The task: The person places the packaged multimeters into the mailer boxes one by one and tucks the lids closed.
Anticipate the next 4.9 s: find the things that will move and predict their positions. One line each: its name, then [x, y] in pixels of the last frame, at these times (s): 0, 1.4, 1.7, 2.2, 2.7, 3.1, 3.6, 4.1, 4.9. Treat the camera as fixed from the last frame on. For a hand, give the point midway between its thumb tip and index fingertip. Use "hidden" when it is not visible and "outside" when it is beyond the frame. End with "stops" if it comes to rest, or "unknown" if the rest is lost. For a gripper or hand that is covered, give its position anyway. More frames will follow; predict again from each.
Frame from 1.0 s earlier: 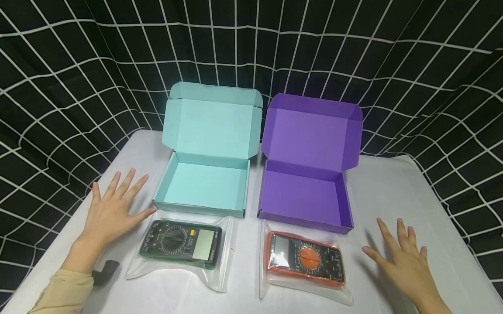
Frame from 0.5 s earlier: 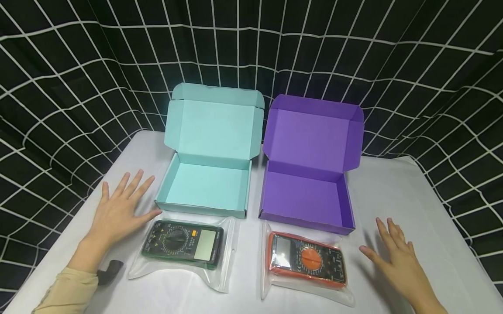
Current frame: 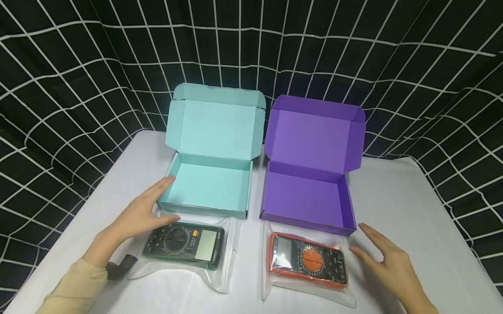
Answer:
left hand: [181, 197] [252, 197] [263, 198] [272, 192] stops
right hand: [361, 236] [308, 262] [304, 262] [300, 261] [300, 259] [299, 260] [302, 260] [302, 259] [308, 260]

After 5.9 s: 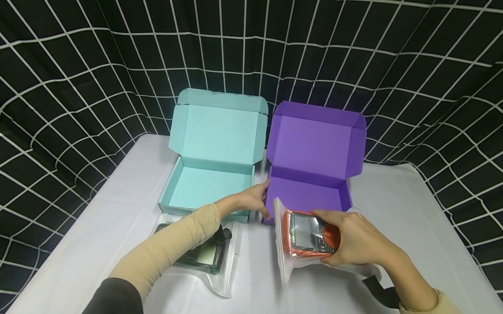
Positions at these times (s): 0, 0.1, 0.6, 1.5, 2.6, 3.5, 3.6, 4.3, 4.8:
orange multimeter in clear plastic bag: [323, 239] [322, 231] [315, 204] [310, 195] [305, 198] stops
left hand: [275, 197] [275, 197] [275, 197] [275, 197] [275, 197] [276, 197] [276, 197] [278, 195] [275, 180]
right hand: [321, 237] [320, 230] [316, 204] [311, 191] [305, 196] [305, 198] [304, 197] [304, 197] [335, 161]

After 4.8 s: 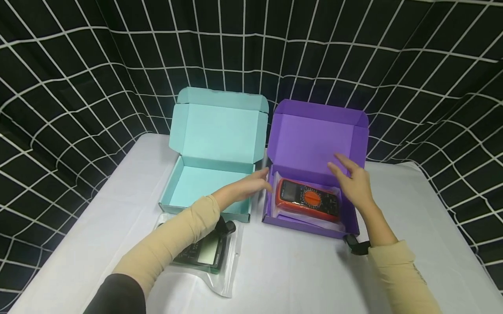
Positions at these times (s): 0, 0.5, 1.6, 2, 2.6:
left hand: [276, 179] [275, 166] [280, 152] [279, 155] [276, 161]
right hand: [336, 160] [381, 157] [375, 161] [376, 166] [375, 179]

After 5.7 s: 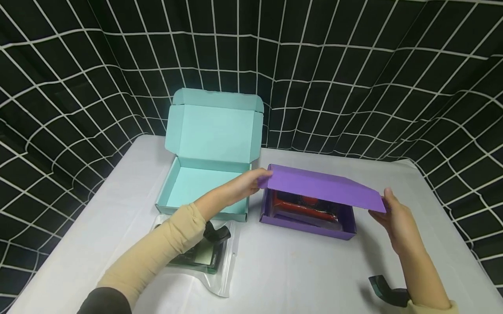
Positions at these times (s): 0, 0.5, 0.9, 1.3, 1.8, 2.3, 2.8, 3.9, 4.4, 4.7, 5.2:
left hand: [277, 175] [275, 188] [273, 195] [271, 204] [269, 210] [270, 213] [269, 217] [271, 213] [267, 207] [271, 218] [266, 216]
right hand: [386, 193] [379, 203] [376, 209] [371, 217] [367, 228] [365, 232] [364, 234] [354, 227] stops

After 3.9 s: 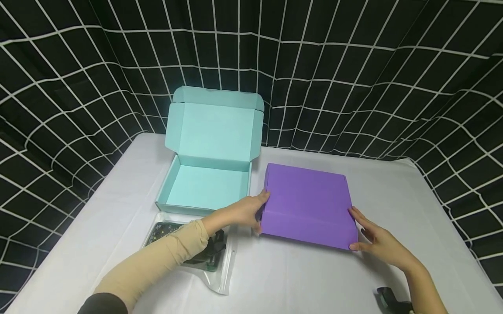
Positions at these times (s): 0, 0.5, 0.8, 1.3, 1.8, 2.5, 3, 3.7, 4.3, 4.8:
left hand: [271, 211] [267, 206] [270, 217] [266, 214] [272, 217] [241, 229] [206, 246] [201, 248] [200, 246] [197, 246]
right hand: [354, 226] [354, 226] [352, 228] [353, 228] [350, 226] [345, 208] [308, 207] [249, 194] stops

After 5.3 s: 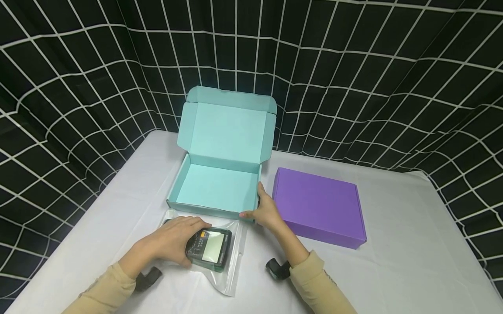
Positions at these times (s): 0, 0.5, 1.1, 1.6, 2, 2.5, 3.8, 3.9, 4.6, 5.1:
dark green multimeter in clear plastic bag: [193, 244] [191, 245] [184, 240] [188, 203] [202, 180] [212, 174] [219, 185] stops
left hand: [204, 245] [202, 248] [196, 242] [199, 205] [210, 181] [221, 174] [229, 187] [228, 188] unknown
right hand: [256, 198] [256, 198] [257, 197] [257, 199] [258, 199] [255, 198] [255, 199] [255, 199] [265, 180] [283, 147]

